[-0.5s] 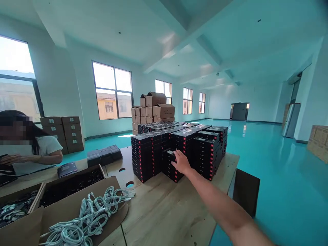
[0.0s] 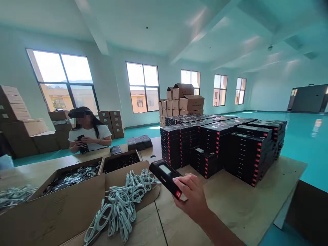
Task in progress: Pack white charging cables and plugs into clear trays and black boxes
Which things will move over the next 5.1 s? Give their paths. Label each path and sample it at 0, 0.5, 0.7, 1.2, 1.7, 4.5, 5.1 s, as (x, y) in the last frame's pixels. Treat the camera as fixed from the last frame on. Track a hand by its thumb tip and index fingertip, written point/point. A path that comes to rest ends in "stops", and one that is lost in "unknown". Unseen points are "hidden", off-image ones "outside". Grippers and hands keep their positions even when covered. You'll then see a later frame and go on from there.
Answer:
black product box: (169, 179) outside outside outside outside outside outside
right hand: (176, 191)/(172, 180) outside outside outside/(105, 240) outside/(107, 244) (125, 229)/(127, 238) (123, 243)/outside

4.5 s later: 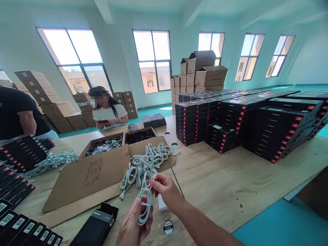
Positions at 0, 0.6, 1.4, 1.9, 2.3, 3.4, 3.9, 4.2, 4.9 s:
coiled white charging cable: (145, 204) (145, 203) (145, 198) (147, 197) (140, 200) (144, 198) (136, 195) (142, 193) (138, 195)
left hand: (142, 197)/(148, 198) (142, 198)/(149, 196) (152, 198)/(142, 194) (152, 199)/(146, 195) (152, 199)/(145, 195) (144, 196)/(145, 197) (137, 192)/(143, 186) (138, 192)/(144, 186) (142, 196)/(143, 199)
right hand: (149, 180)/(150, 186) (148, 189)/(148, 191) (150, 183)/(149, 187) (154, 197)/(153, 207) (145, 193)/(141, 192) (151, 180)/(151, 175) (141, 200)/(134, 207) (141, 194)/(143, 200) (150, 189)/(150, 190)

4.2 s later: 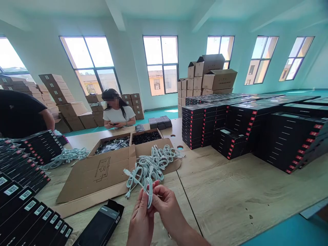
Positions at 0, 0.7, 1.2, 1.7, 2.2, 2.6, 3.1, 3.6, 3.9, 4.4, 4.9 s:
coiled white charging cable: (149, 192) (145, 194) (149, 200) (149, 206) (149, 213) (146, 207) (150, 200) (147, 197) (147, 200) (144, 204) (139, 206)
left hand: (145, 191)/(151, 186) (149, 195)/(149, 198) (155, 202)/(152, 208) (155, 205)/(152, 214) (152, 208)/(154, 216) (150, 201)/(151, 201) (151, 197)/(152, 194) (151, 193)/(152, 189) (150, 196)/(150, 192) (145, 190)/(146, 194) (143, 188)/(143, 196)
right hand: (149, 193)/(150, 199) (157, 188)/(157, 189) (162, 187)/(159, 188) (158, 201)/(157, 202) (154, 202)/(153, 205) (152, 204)/(154, 210) (155, 195)/(151, 194) (151, 193)/(149, 191) (150, 193)/(151, 189) (150, 192)/(148, 193) (141, 192)/(143, 197)

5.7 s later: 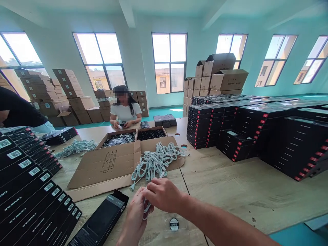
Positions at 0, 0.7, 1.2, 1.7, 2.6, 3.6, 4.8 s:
coiled white charging cable: (147, 206) (149, 208) (148, 210) (151, 202) (147, 199) (159, 195) (166, 198)
clear plastic tray with white plug: (173, 219) (173, 219) (173, 219) (173, 219) (173, 219) (173, 219) (158, 192)
left hand: (152, 186)/(147, 195) (152, 192)/(152, 196) (152, 194)/(150, 200) (151, 191)/(152, 195) (145, 186)/(148, 192) (168, 187)/(164, 188) (161, 200)/(156, 194)
right hand: (147, 193)/(148, 197) (153, 197)/(150, 196) (149, 199)/(151, 199) (155, 198)/(154, 197) (148, 192)/(145, 190) (158, 182)/(154, 178) (171, 180)/(164, 175)

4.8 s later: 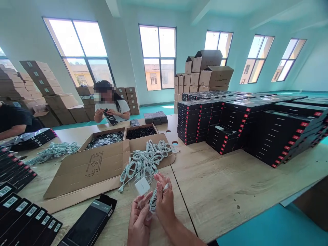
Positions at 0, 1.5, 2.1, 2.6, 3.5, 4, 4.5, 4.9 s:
coiled white charging cable: (155, 199) (152, 179) (150, 178) (150, 179) (152, 180) (152, 186) (152, 188) (150, 191)
clear plastic tray with white plug: (145, 195) (149, 170) (143, 172) (143, 173) (146, 172) (146, 177) (147, 179) (145, 180)
left hand: (150, 201)/(145, 196) (153, 180)/(151, 173) (149, 174)/(143, 171) (153, 178)/(146, 170) (147, 178)/(147, 166) (149, 184)/(145, 165) (148, 179)/(145, 165) (147, 183)/(145, 167)
right hand: (160, 180)/(153, 175) (155, 173)/(154, 167) (154, 175)/(152, 168) (156, 169)/(154, 171) (157, 166)/(157, 167) (153, 170)/(154, 168) (153, 171)/(150, 168) (154, 174)/(149, 174)

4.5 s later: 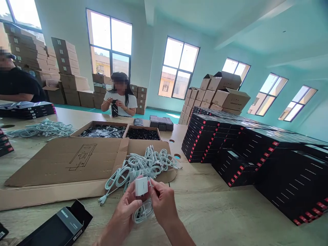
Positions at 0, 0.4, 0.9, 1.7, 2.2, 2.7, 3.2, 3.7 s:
coiled white charging cable: (144, 211) (141, 213) (135, 213) (134, 211) (133, 213) (134, 212) (134, 209) (138, 205)
clear plastic tray with white plug: (142, 197) (140, 199) (134, 198) (133, 197) (132, 198) (133, 198) (133, 195) (137, 190)
left hand: (143, 198)/(141, 174) (140, 202)/(142, 178) (131, 202)/(134, 174) (129, 203)/(132, 175) (127, 203)/(135, 176) (132, 200)/(133, 177) (130, 197)/(132, 177) (142, 194)/(136, 176)
right hand: (151, 186)/(147, 181) (150, 190)/(143, 187) (147, 200)/(140, 181) (144, 192)/(139, 180) (144, 199)/(140, 181) (145, 200)/(140, 179) (144, 209)/(140, 187) (144, 201)/(142, 184)

